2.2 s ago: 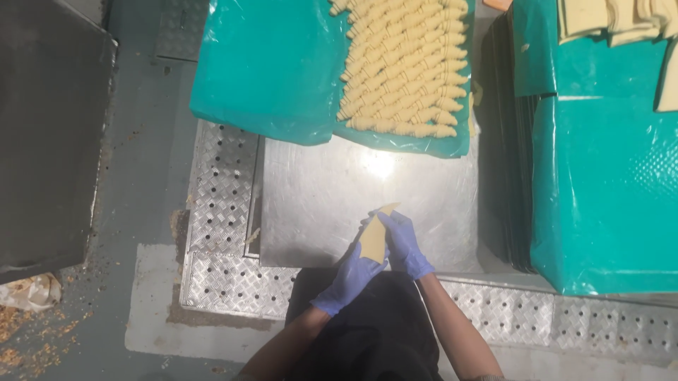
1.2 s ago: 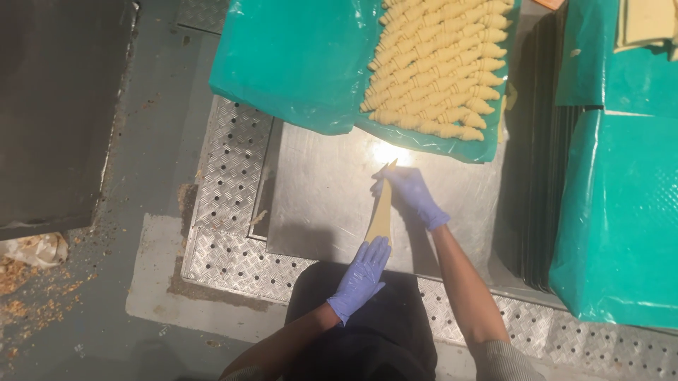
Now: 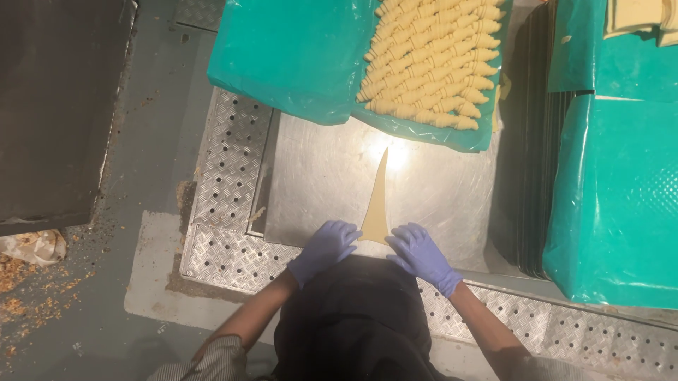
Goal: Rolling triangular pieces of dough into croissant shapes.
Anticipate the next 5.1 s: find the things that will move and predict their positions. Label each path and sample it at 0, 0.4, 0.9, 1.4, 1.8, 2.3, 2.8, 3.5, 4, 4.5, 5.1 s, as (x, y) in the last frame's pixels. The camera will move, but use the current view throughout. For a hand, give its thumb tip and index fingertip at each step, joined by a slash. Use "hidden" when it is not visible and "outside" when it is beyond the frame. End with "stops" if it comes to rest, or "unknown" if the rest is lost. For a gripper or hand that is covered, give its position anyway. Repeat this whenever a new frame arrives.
left hand: (356, 249)/(358, 231) (358, 243)/(360, 239) (371, 237)/(374, 219) (364, 249)/(364, 239) (372, 243)/(366, 237) (372, 235)/(373, 224) (369, 239)/(372, 231) (370, 237)/(372, 228) (374, 232)/(376, 219) (374, 226)/(374, 213) (378, 218)/(383, 201)
right hand: (389, 256)/(388, 236) (388, 247)/(389, 241) (383, 238)/(383, 228) (382, 252)/(384, 240) (377, 244)/(383, 238) (377, 244)/(381, 236) (378, 239)/(380, 234) (377, 238)/(379, 229) (379, 232)/(380, 222) (380, 226)/(380, 214) (383, 218)/(393, 192)

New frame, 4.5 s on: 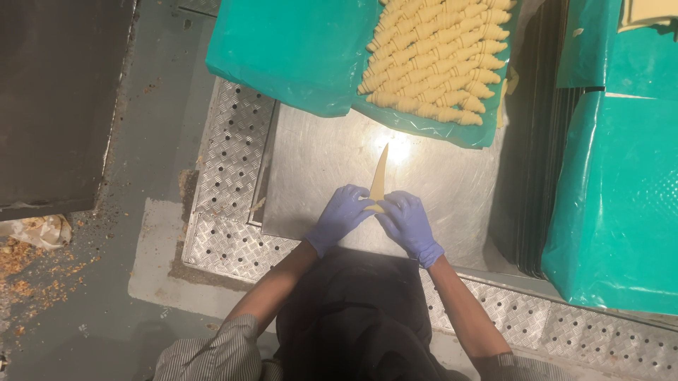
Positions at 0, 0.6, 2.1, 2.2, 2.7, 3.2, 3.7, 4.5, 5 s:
dough triangle / croissant: (376, 201) (378, 196) (464, 218) (465, 216) (474, 219) (473, 219) (487, 219) (567, 229) (474, 178)
left hand: (373, 216)/(374, 203) (377, 207)/(383, 191) (457, 227)/(462, 204) (463, 228)/(469, 204) (464, 229)/(468, 205) (469, 229)/(473, 206) (482, 235)/(483, 209) (575, 241)/(575, 219) (460, 177)/(470, 170)
right hand: (380, 216)/(380, 204) (382, 208)/(394, 182) (473, 227)/(471, 179) (473, 227)/(471, 179) (482, 228)/(481, 183) (484, 231)/(485, 185) (497, 230)/(498, 187) (576, 226)/(576, 185) (509, 185)/(532, 154)

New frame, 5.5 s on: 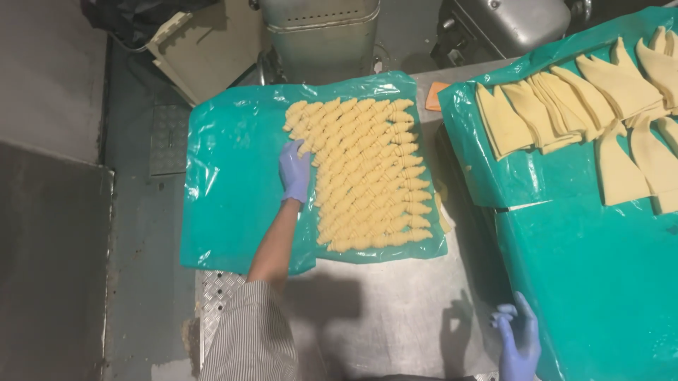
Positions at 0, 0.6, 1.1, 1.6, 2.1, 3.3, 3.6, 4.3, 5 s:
dough triangle / croissant: (654, 162) (654, 162) (654, 162) (666, 147) (580, 238) (382, 357) (377, 356) (374, 335) (373, 326)
left hand: (308, 152)/(301, 141) (300, 162)/(289, 150) (398, 298)/(395, 289) (460, 326)/(457, 316) (495, 340)/(480, 304) (371, 366)/(384, 351) outside outside/(388, 356) outside/(389, 356)
right hand: (499, 317)/(518, 296) (536, 313)/(538, 312) (676, 192)/outside outside (600, 264)/(597, 262) (377, 316)/(366, 326) (370, 327)/(365, 325) (367, 300)/(361, 306) (361, 253)/(357, 261)

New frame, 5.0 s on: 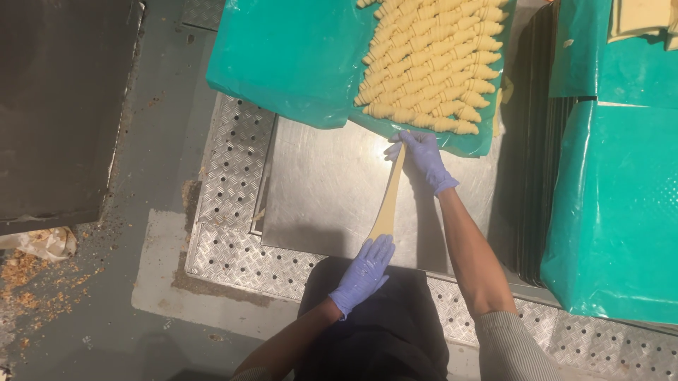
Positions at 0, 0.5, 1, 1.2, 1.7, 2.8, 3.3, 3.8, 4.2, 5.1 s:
dough triangle / croissant: (387, 208) (389, 223) (387, 222) (384, 222) (383, 218) (386, 226) (388, 223) stops
left hand: (389, 276)/(391, 242) (370, 260)/(372, 238) (358, 247)/(360, 242) (359, 244)/(358, 243) (368, 243)/(364, 242) (372, 258)/(371, 248) (378, 250)/(373, 248) (379, 247)/(383, 235) (376, 249)/(374, 249) (381, 250)/(379, 243)
right hand: (401, 131)/(393, 140) (400, 239)/(403, 225) (397, 258)/(395, 250) (395, 257)/(396, 253) (385, 252)/(387, 245) (383, 261)/(391, 252) (381, 255)/(391, 250) (384, 259)/(388, 252) (387, 256)/(390, 252) (390, 253)/(393, 245)

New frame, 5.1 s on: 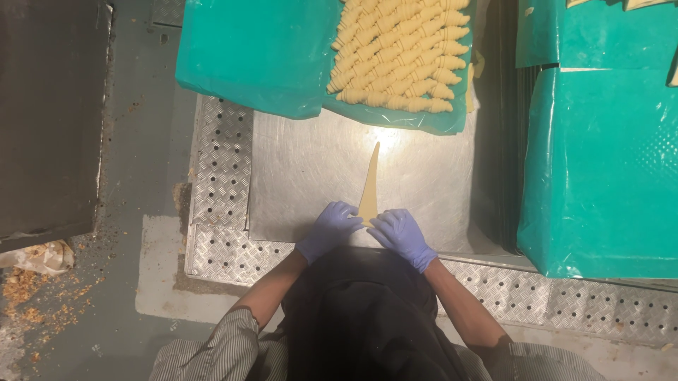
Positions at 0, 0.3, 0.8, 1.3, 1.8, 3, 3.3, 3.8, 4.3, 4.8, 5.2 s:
dough triangle / croissant: (369, 200) (369, 200) (369, 202) (368, 203) (368, 203) (388, 185) (394, 186) (399, 189) (397, 187) (402, 192) (400, 186)
left hand: (361, 228)/(359, 221) (363, 228)/(362, 219) (364, 227)/(363, 218) (365, 226)/(364, 215) (364, 222)/(363, 211) (380, 191)/(392, 184) (389, 197)/(399, 184) (392, 197)/(399, 179) stops
right hand: (371, 230)/(373, 222) (371, 229)/(372, 221) (370, 228)/(371, 219) (369, 227)/(369, 216) (368, 222)/(370, 211) (393, 191)/(390, 157) (400, 194)/(396, 160) (407, 196)/(405, 161) stops

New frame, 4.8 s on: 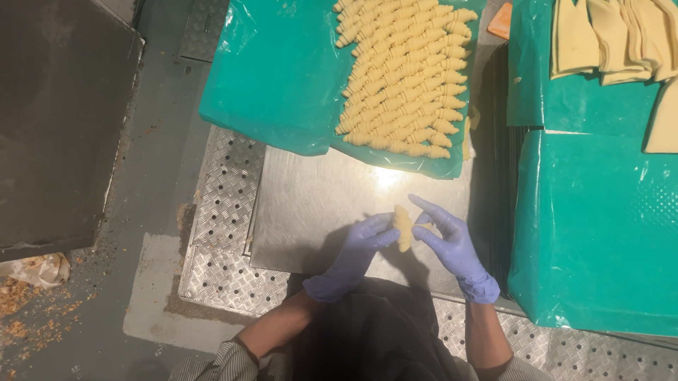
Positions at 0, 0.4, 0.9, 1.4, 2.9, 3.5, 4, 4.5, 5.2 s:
dough triangle / croissant: (404, 228) (402, 222) (396, 221) (400, 221) (318, 66) (326, 58) stops
left hand: (395, 234)/(402, 218) (394, 231)/(402, 213) (395, 231)/(405, 216) (391, 228)/(399, 210) (328, 64)/(321, 49) (344, 178)/(345, 169) (372, 221)/(371, 211) (389, 224)/(388, 214) (425, 241)/(425, 219)
right hand: (411, 233)/(411, 199) (410, 231)/(409, 199) (406, 229)/(405, 197) (409, 223)/(408, 193) (416, 193)/(417, 182) outside outside outside outside

